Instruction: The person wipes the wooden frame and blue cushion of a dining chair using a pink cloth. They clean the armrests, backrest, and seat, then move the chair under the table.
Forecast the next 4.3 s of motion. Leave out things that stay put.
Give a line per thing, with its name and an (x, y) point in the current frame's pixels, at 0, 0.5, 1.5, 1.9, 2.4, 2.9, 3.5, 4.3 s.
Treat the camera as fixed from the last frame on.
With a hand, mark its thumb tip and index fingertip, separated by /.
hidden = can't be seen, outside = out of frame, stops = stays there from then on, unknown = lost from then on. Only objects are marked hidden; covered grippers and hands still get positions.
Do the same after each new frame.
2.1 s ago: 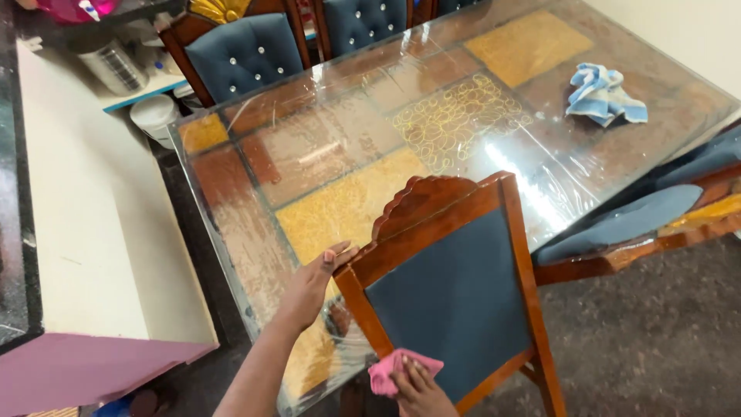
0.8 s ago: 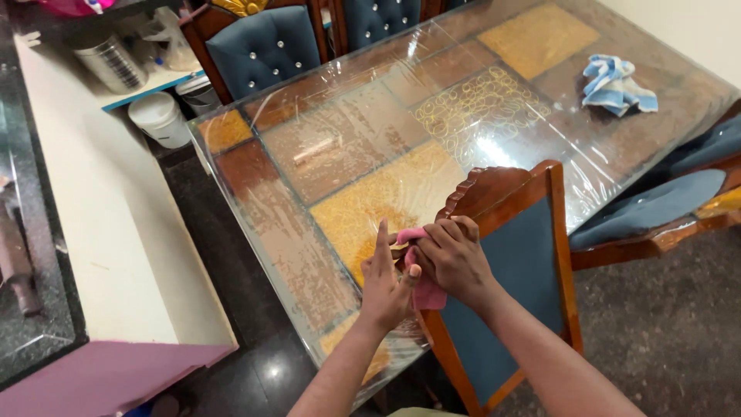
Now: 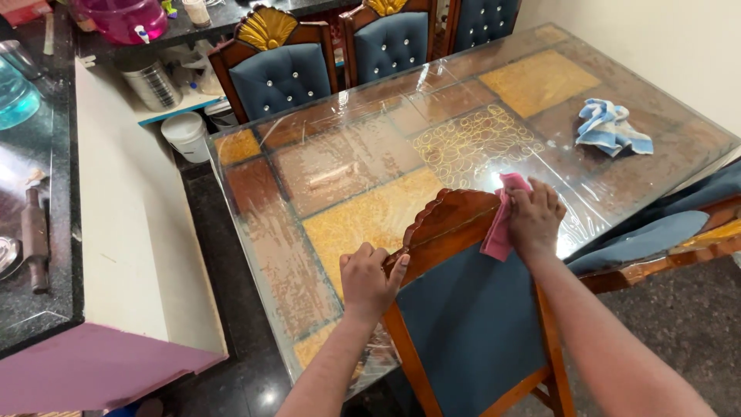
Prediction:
pink cloth: (505, 215) (492, 207) (439, 209) (429, 239) (430, 231) (465, 214) (510, 219) (446, 235)
left hand: (407, 258)/(388, 264) (402, 258)/(387, 265) (398, 254)/(387, 259) (386, 251)/(375, 234) (384, 251)/(377, 237) (382, 247)/(384, 250) (378, 249)/(381, 252) (377, 251)/(372, 240)
right hand: (511, 200)/(513, 193) (498, 194)/(496, 190) (440, 186)/(445, 193) (387, 257)/(390, 252) (420, 234)/(416, 214) (471, 198)/(466, 185) (515, 190)/(512, 193) (402, 260)/(397, 255)

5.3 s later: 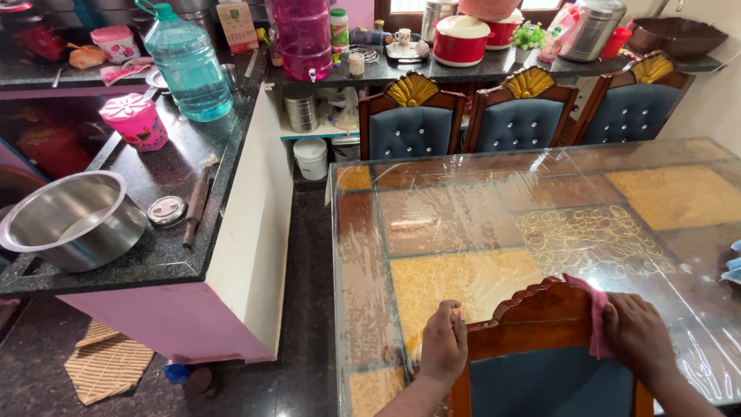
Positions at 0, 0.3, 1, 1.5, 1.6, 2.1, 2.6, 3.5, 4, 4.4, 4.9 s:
pink cloth: (595, 315) (621, 328) (567, 318) (552, 300) (563, 287) (558, 308) (562, 299) (525, 295) (524, 292) (526, 292) (544, 306)
left hand: (461, 312)/(459, 306) (463, 311)/(460, 308) (461, 315)/(461, 313) (457, 315)/(458, 311) (454, 315)/(455, 311) (456, 316)/(457, 314) (467, 328)/(465, 333) (430, 322)/(430, 334) (424, 334)/(424, 353) (427, 328)/(429, 350) (428, 325)/(448, 338)
right hand: (608, 305)/(606, 299) (630, 307)/(627, 301) (565, 270)/(564, 278) (558, 267)/(556, 270) (590, 252)/(567, 258) (559, 288)/(556, 270) (577, 290)/(579, 280) (540, 305)/(532, 293) (534, 293)/(530, 285) (536, 292)/(533, 285) (490, 324)/(486, 314)

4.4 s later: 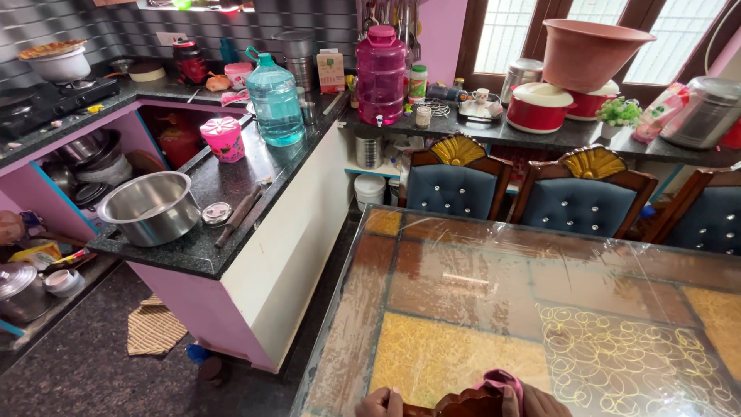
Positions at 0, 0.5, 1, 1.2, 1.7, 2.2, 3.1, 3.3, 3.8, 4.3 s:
pink cloth: (500, 383) (490, 400) (418, 405) (447, 411) outside outside (401, 416) outside outside (564, 413)
left hand: (393, 386)/(385, 408) (380, 379)/(398, 401) (353, 385)/(385, 380) (355, 383)/(384, 382) (381, 382)/(386, 398) (381, 388)/(393, 396) (337, 383)/(389, 375) (336, 393)/(383, 382) (343, 391)/(375, 383) (348, 395)/(379, 390)
right hand: (509, 387)/(512, 379) (427, 397)/(430, 387) outside/(370, 399) outside/(397, 401) outside outside outside outside outside outside/(566, 406)

